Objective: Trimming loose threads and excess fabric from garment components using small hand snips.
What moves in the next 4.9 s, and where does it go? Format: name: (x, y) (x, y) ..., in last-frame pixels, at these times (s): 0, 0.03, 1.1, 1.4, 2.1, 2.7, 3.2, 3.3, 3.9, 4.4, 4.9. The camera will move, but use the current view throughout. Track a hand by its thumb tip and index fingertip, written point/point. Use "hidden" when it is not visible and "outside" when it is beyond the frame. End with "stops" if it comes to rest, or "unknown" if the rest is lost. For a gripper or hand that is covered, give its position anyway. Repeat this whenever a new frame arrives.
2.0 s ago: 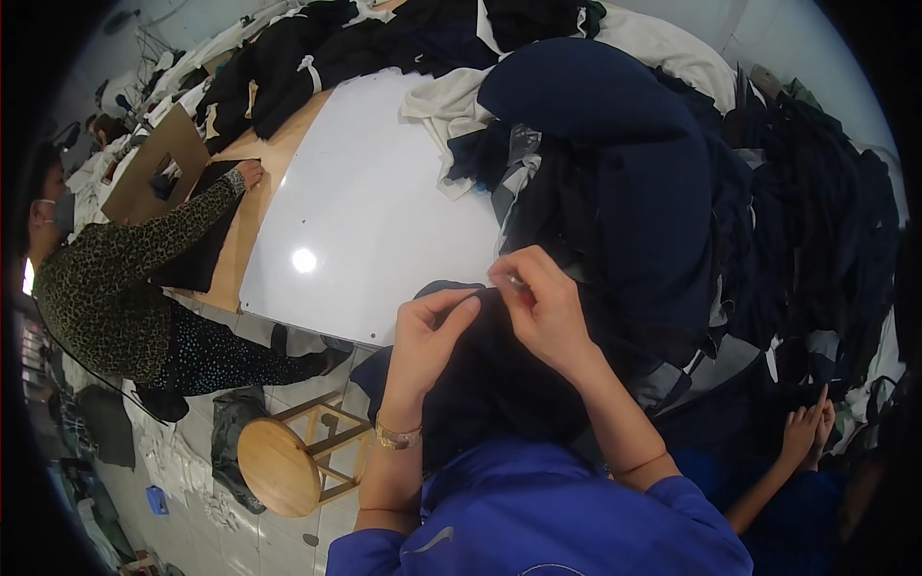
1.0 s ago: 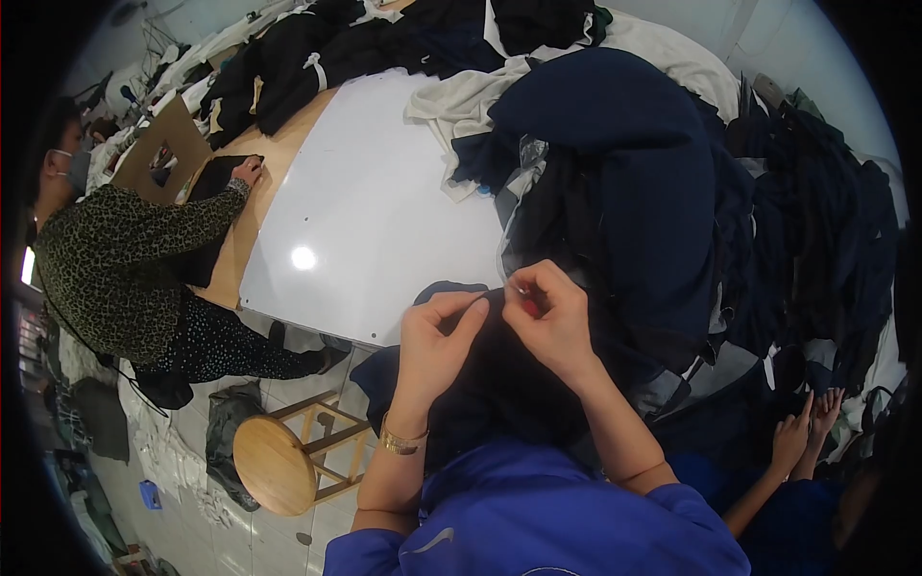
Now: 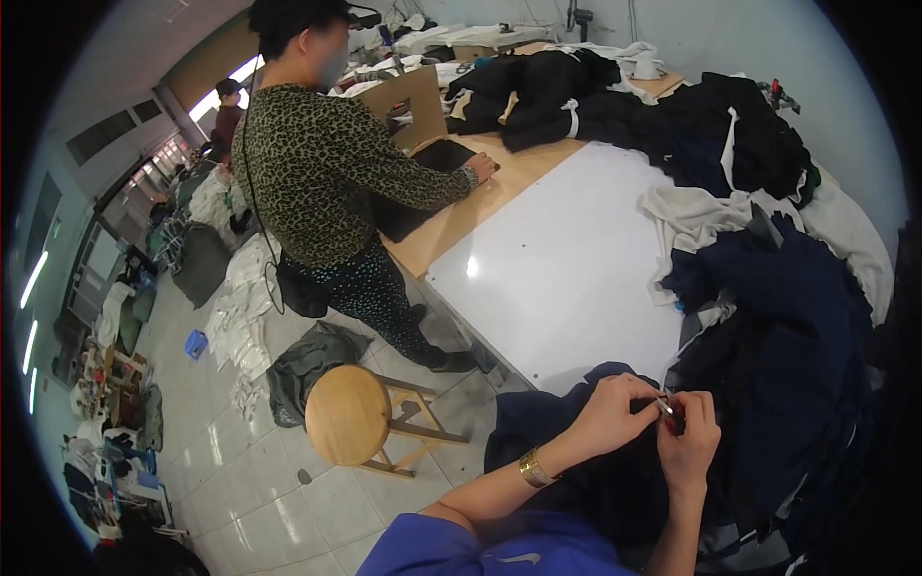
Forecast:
red-handled thread snips: (671, 415) (671, 413) (708, 397) (683, 425) (684, 408) (727, 391) (691, 402) (719, 403) (713, 395) (695, 390) (719, 390)
navy garment piece: (594, 454) (592, 452) (615, 452) (617, 456) (624, 452) (651, 447) (646, 448) (653, 437) (642, 444) (642, 442) (655, 441)
left hand: (656, 407)/(659, 398) (655, 406)/(659, 397) (644, 388)/(651, 384) (646, 394)/(653, 384) (655, 413)/(668, 374) (677, 392)/(704, 345) (700, 352)/(703, 343) (689, 339)/(694, 329) (666, 357)/(667, 359) (668, 355)/(672, 353) (671, 389)/(690, 352)
right hand: (666, 408)/(679, 400) (666, 407)/(678, 400) (689, 386)/(680, 383) (667, 409)/(667, 406) (665, 397)/(667, 392) (710, 395)/(706, 393) (674, 383)/(686, 387) (692, 387)/(697, 392) (692, 384)/(688, 381) (666, 387)/(670, 382) (696, 391)/(705, 381)

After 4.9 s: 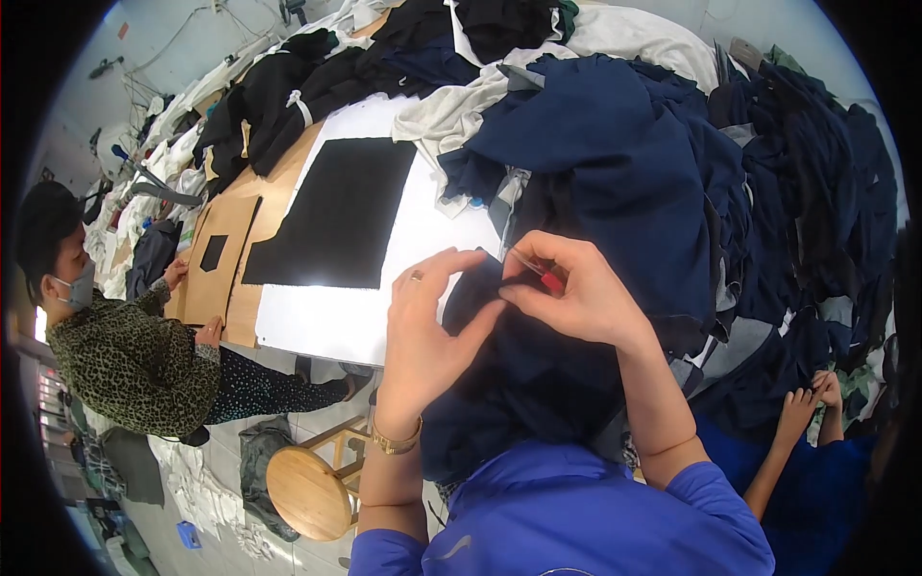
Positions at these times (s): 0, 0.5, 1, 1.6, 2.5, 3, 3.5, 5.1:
red-handled thread snips: (542, 274) (540, 267) (542, 284) (521, 281) (516, 288) (497, 315) (498, 302) (542, 291)
navy garment piece: (507, 367) (502, 368) (508, 371) (496, 371) (490, 371) (488, 378) (488, 378) (494, 383)
left hand: (489, 306)/(478, 261) (453, 298)/(462, 282) (485, 319)/(487, 308) (461, 315)/(476, 308) (461, 313)/(477, 306) (463, 313)/(481, 304) (475, 321)/(487, 310) (491, 299)/(509, 294)
right hand: (514, 294)/(520, 275) (510, 295)/(523, 294) (511, 303)/(519, 299) (531, 289)/(508, 268) (522, 295)/(501, 269) (497, 323)/(483, 296) (503, 307)/(485, 284) (504, 288)/(505, 290)

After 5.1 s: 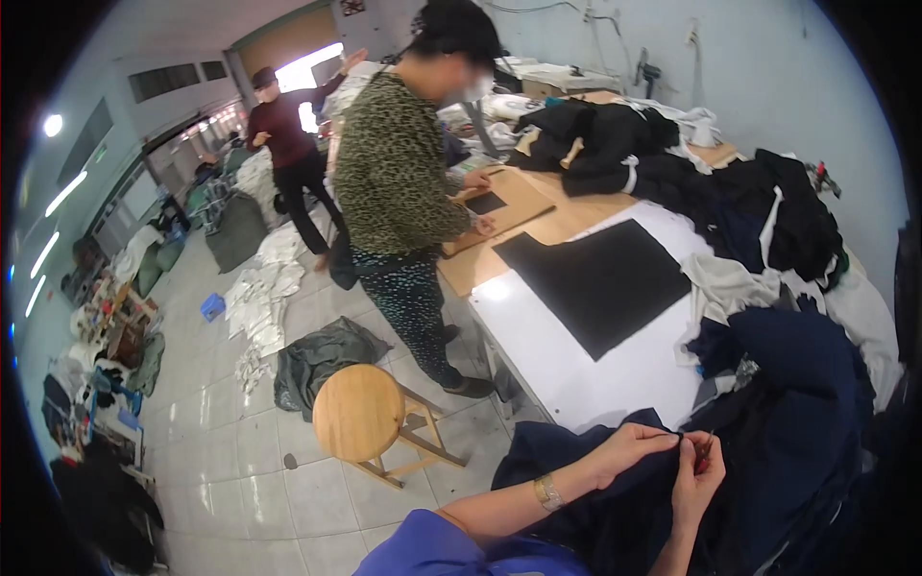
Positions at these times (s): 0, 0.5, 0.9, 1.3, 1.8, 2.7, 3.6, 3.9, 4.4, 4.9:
red-handled thread snips: (702, 458) (700, 457) (706, 449) (666, 438) (661, 438) (703, 431) (683, 443) (685, 439) (658, 444) (656, 443)
left hand: (669, 436)/(676, 443) (667, 421)/(674, 427) (656, 416)/(662, 419) (636, 408)/(648, 414) (638, 416)/(650, 421) (639, 440)/(648, 432) (633, 431)/(644, 428) (627, 422)/(638, 424) stops
right hand: (684, 437)/(683, 438) (682, 443)/(687, 442) (700, 441)/(689, 440) (653, 438)/(668, 442) (648, 438)/(665, 439) (691, 413)/(688, 417) (671, 424)/(671, 422) (672, 432)/(664, 426) (651, 447)/(664, 408) (649, 447)/(657, 409)

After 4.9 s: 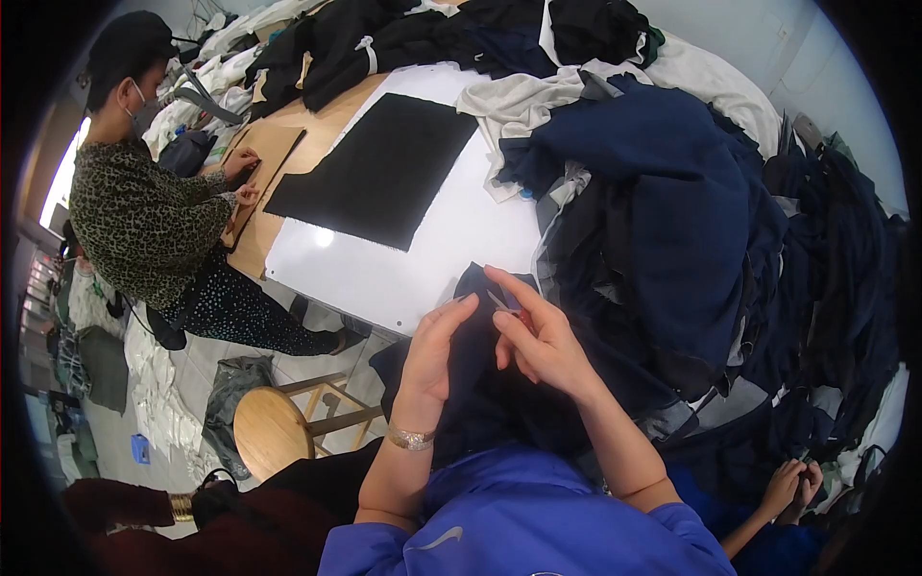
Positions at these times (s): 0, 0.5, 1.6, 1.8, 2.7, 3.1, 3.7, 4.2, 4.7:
red-handled thread snips: (509, 310) (505, 301) (533, 295) (532, 295) (566, 263) (544, 281) (555, 273) (542, 267) (517, 301)
left hand: (460, 298)/(486, 300) (475, 301)/(491, 296) (492, 309)/(494, 287) (498, 313)/(495, 288) (485, 310)/(500, 295) (482, 306)/(495, 290) (484, 305)/(499, 297) (477, 304)/(494, 293) (475, 308)/(492, 296)
right hand: (501, 319)/(489, 272) (509, 303)/(492, 267) (510, 298)/(513, 293) (511, 298)/(515, 291) (536, 270)/(531, 286) (515, 286)/(519, 278) (523, 276)/(526, 274) (541, 265)/(520, 268) (506, 310)/(525, 300)

